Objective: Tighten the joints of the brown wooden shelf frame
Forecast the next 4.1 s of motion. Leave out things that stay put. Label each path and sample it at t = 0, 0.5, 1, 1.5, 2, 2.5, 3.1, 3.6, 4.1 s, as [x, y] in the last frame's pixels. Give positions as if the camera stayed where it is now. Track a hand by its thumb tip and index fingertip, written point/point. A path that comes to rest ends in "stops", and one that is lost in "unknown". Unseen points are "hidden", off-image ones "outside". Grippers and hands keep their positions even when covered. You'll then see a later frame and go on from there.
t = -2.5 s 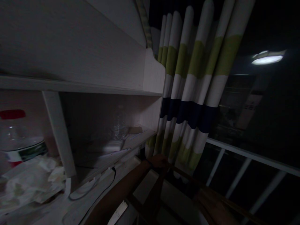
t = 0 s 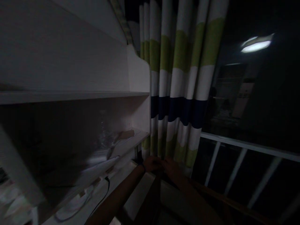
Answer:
left hand: [162, 167]/[163, 165] [162, 165]/[162, 165] [161, 164]/[161, 164] [162, 164]/[161, 165] [161, 164]/[160, 164] [162, 164]/[161, 164] [161, 162]/[161, 156] [160, 156]/[160, 154] unknown

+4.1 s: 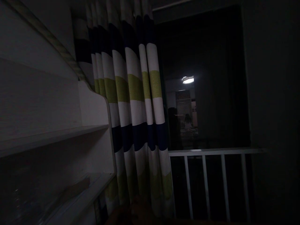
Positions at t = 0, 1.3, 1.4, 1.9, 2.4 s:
right hand: [131, 215]/[127, 211] [134, 210]/[129, 208] [134, 211]/[129, 207] [132, 218]/[127, 215] [132, 218]/[124, 218]

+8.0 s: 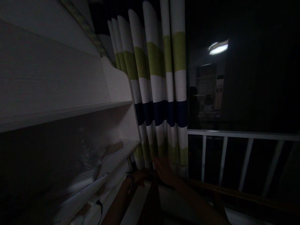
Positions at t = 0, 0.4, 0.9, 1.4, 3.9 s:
right hand: [155, 165]/[152, 157] [158, 161]/[156, 159] [156, 163]/[153, 162] [155, 166]/[152, 159] [159, 172]/[155, 164]

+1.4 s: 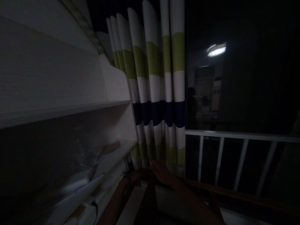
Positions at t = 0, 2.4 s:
right hand: [152, 166]/[149, 160] [157, 172]/[152, 164]

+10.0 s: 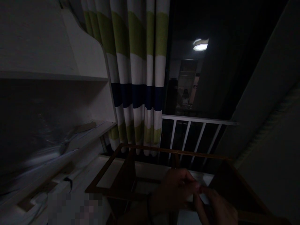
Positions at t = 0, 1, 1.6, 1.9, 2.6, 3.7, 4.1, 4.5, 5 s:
small metal hex key: [201, 189] [180, 150] [178, 150] stops
left hand: [198, 184]/[196, 188] [172, 155]/[169, 152] stops
right hand: [195, 191]/[196, 188] [182, 147]/[182, 148] [180, 149]/[179, 151] [183, 150]/[181, 151] [180, 151]/[177, 152] stops

